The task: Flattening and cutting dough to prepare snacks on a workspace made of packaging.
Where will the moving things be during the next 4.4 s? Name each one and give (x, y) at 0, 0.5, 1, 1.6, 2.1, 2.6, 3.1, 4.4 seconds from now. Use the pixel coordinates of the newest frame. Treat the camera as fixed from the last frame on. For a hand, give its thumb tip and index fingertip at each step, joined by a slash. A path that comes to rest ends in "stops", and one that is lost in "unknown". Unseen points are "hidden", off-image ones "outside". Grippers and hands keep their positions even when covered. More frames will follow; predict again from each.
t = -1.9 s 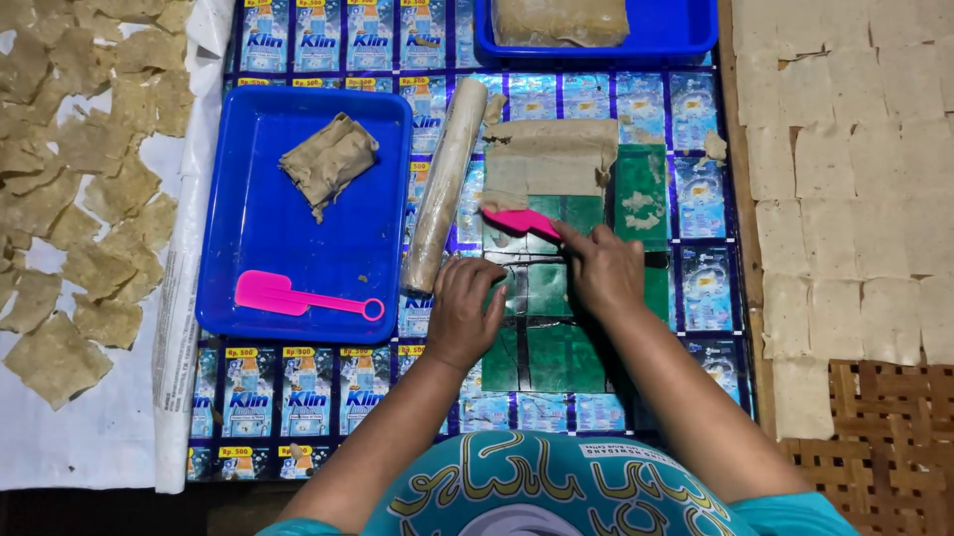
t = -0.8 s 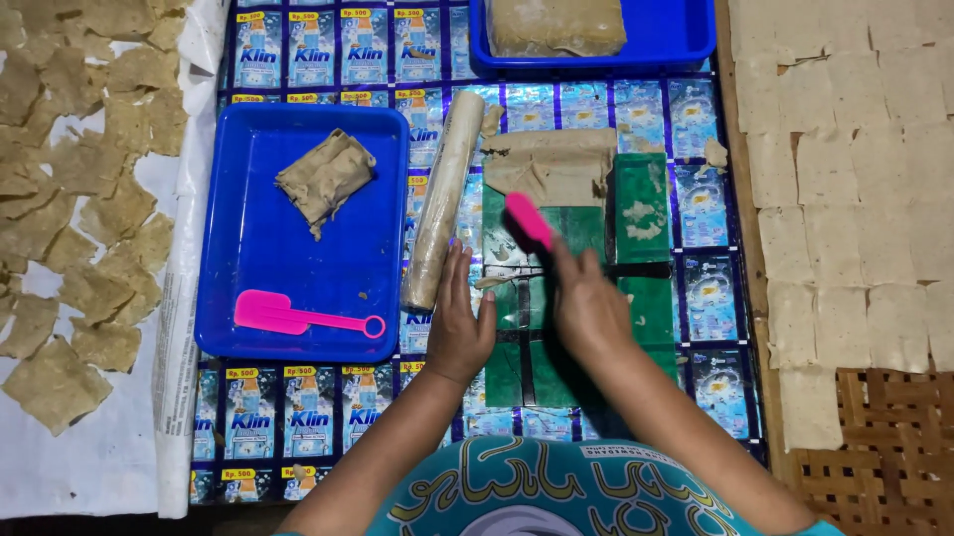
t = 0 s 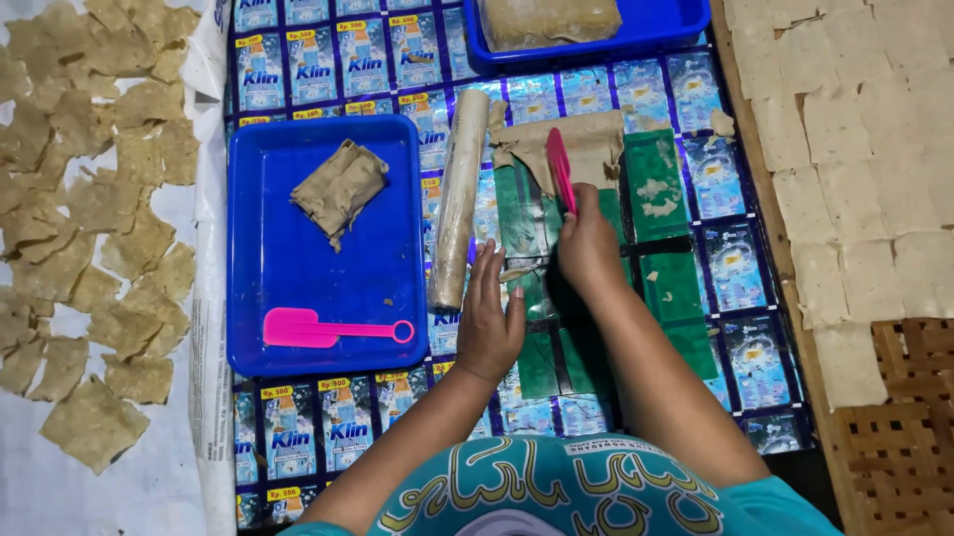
pink plastic spatula: (566, 191) (604, 208) (585, 322) stops
plastic-wrapped rolling pin: (459, 199) (450, 190) (494, 229) (591, 140) (575, 149) (577, 183) (576, 201) (575, 212)
left hand: (517, 288)/(503, 250) (475, 240)/(442, 193) (483, 275)/(473, 218) (548, 105)/(530, 98) (522, 132)/(505, 72) (535, 177)/(514, 141) (541, 213)/(519, 168) (542, 243)/(524, 195)
right hand: (573, 218)/(572, 190) (620, 257)/(601, 207) (648, 291)/(639, 261) (640, 101)/(651, 114) (616, 107)/(622, 58) (617, 162)/(623, 118) (614, 206)/(633, 152) (612, 250)/(640, 186)

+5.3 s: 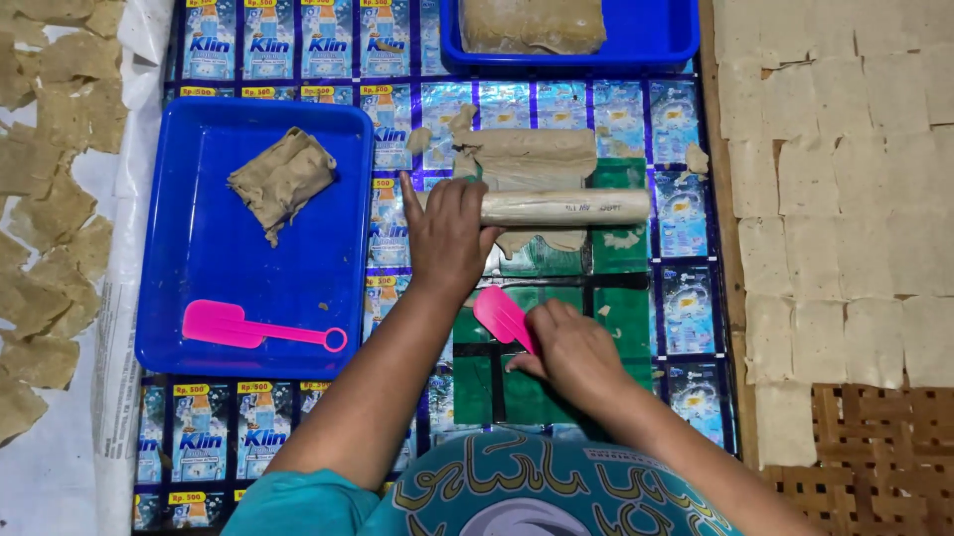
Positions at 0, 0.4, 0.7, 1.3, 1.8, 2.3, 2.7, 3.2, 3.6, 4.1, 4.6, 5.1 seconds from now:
pink plastic spatula: (522, 333) (580, 301) (651, 205) (594, 202) (596, 182) (644, 156) (592, 154) (600, 171) (621, 252) (605, 257) (576, 260) (537, 292)
plastic-wrapped rolling pin: (534, 208) (459, 188) (450, 189) stops
ragged dough trimming: hidden hidden hidden hidden (536, 233) (536, 233) (536, 233) (536, 233) (536, 233) (536, 233) (519, 242) (472, 269)
left hand: (498, 234)/(483, 186) (449, 246)/(407, 214) (436, 264)/(444, 252) stops
right hand: (513, 365)/(535, 328) (588, 309)/(576, 301) (648, 212)/(654, 213) (592, 213)/(596, 210) (591, 193)/(595, 189) (640, 159)/(645, 161) (586, 161)/(593, 160) (597, 185)/(609, 177) (616, 260)/(628, 273) (598, 271)/(612, 277) (576, 278)/(586, 277) (551, 298)/(529, 290)

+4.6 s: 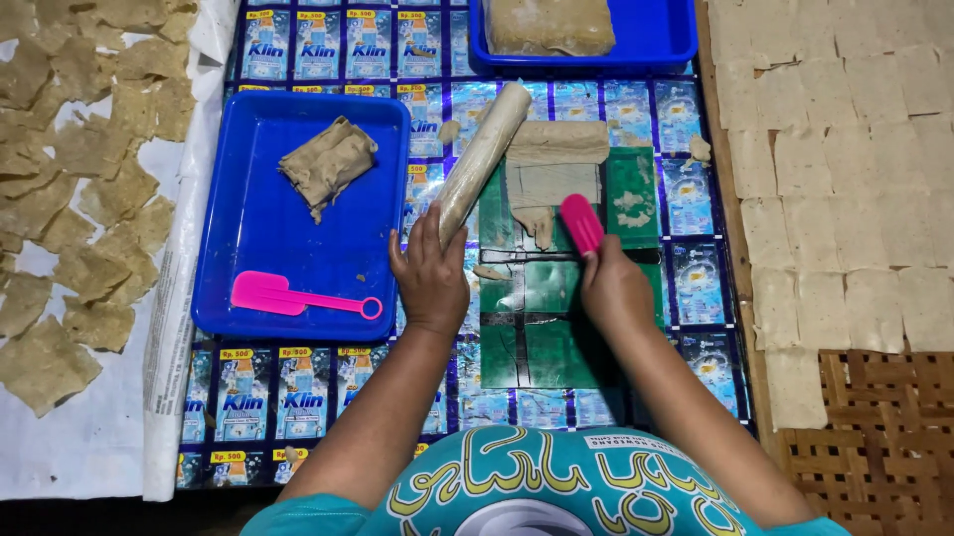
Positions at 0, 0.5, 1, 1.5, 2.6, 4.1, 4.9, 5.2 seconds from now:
pink plastic spatula: (590, 243) (554, 270) (638, 180) (611, 235) (550, 240) (641, 236) (638, 196) (651, 185)
ragged dough trimming: (537, 225) (491, 245) stops
right hand: (591, 258)/(600, 258) (569, 272)/(547, 267) (632, 194)/(647, 200) (608, 248)/(621, 248) (547, 250)/(561, 246) (636, 243)/(616, 226) (634, 201)/(620, 183) (652, 199)/(646, 185)

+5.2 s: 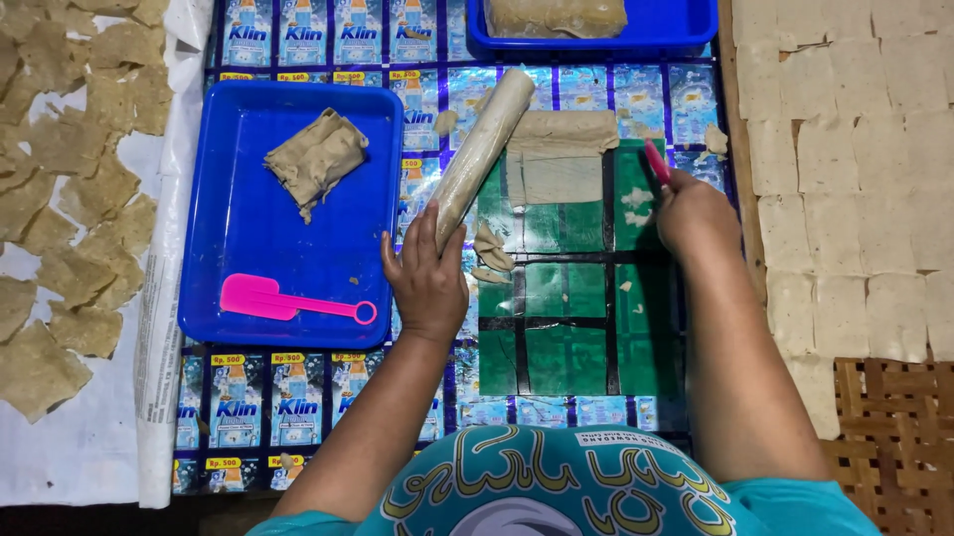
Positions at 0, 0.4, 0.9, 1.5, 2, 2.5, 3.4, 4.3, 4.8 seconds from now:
pink plastic spatula: (665, 179) (673, 241) (642, 187) (642, 214) (650, 205) stops
thin cut dough rectangle: (562, 179) (562, 179) (569, 172) (526, 148) (563, 191) (621, 234) (816, 348) (884, 327) (870, 352)
left hand: (453, 244)/(463, 229) (464, 241)/(465, 212) (591, 232)/(568, 168) (521, 152)/(523, 138) (539, 178)/(543, 172) (588, 218)/(604, 218) (732, 422)/(787, 422) (661, 343)/(674, 340) (663, 343)/(676, 339)
right hand: (666, 194)/(660, 177) (682, 253)/(653, 232) (639, 184)/(639, 192) (645, 223)/(627, 197) (614, 198)/(586, 197) (653, 226)/(653, 222) (849, 341)/(825, 331) (928, 352)/(937, 346) (905, 388)/(913, 386)

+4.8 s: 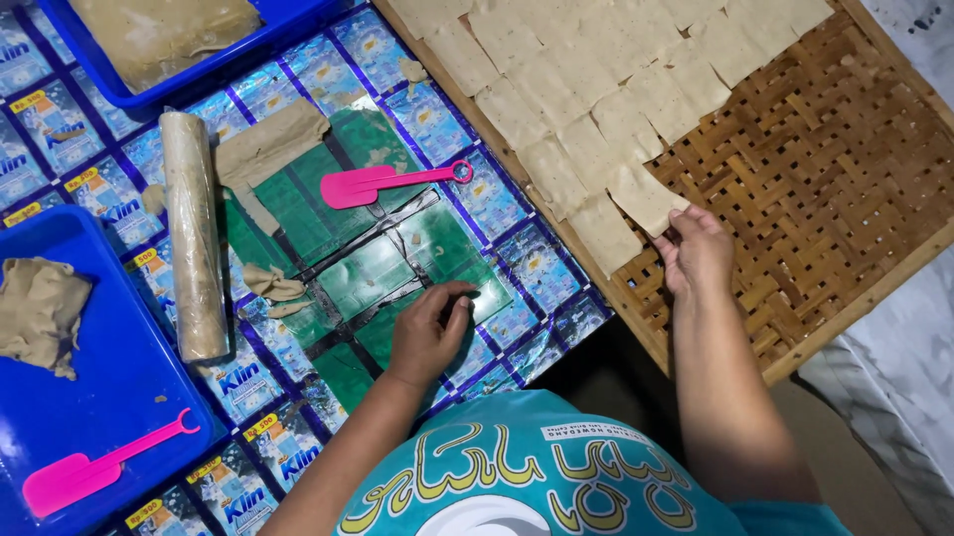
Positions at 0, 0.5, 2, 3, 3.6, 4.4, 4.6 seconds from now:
pink plastic spatula: (391, 180) (391, 180) (405, 185) (312, 207) (262, 189) (290, 207) (299, 191)
plastic-wrapped rolling pin: (194, 235) (194, 235) (211, 242) (173, 268) (170, 264) stops
thin cut dough rectangle: (645, 198) (645, 211) (632, 239) stops
left hand: (463, 303)/(471, 294) (467, 307)/(473, 299) (262, 330)/(248, 306) (251, 345)/(224, 316) stops
right hand: (679, 213)/(686, 207) (676, 233)/(678, 219) (453, 200)/(419, 180) (341, 222)/(321, 205) (305, 218)/(281, 187) (334, 242)/(305, 206) (347, 223)/(321, 198)

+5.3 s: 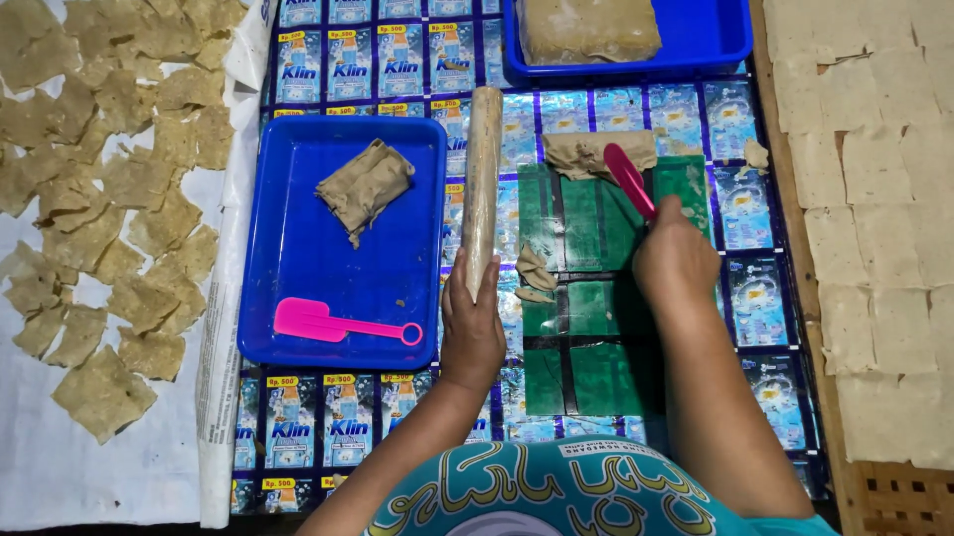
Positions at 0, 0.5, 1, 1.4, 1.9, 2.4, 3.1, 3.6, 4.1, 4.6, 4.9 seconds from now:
pink plastic spatula: (639, 195) (658, 183) (654, 172) (645, 171) (665, 186) (629, 168) (601, 178) (533, 304) (541, 315) stops
plastic-wrapped rolling pin: (481, 192) (479, 194) (479, 193) (480, 193) (480, 193) (481, 193) (478, 198) (476, 182) (585, 180) (596, 152) (595, 160)
left hand: (493, 294)/(498, 257) (491, 297)/(495, 259) (490, 297)/(495, 261) (489, 297)/(494, 260) (492, 296)/(497, 260) (492, 298)/(496, 260) (496, 298)/(493, 258) (481, 252)/(445, 203) (539, 214)/(540, 169) (538, 126)/(533, 125) (534, 137)/(530, 137)
right hand: (662, 235)/(659, 222) (676, 198)/(677, 193) (659, 196)/(665, 194) (650, 203)/(651, 199) (660, 201)/(657, 210) (637, 209)/(635, 169) (618, 210)/(597, 174) (552, 324)/(544, 300) (655, 129)/(662, 141) (655, 99)/(666, 120) (652, 115)/(664, 134)

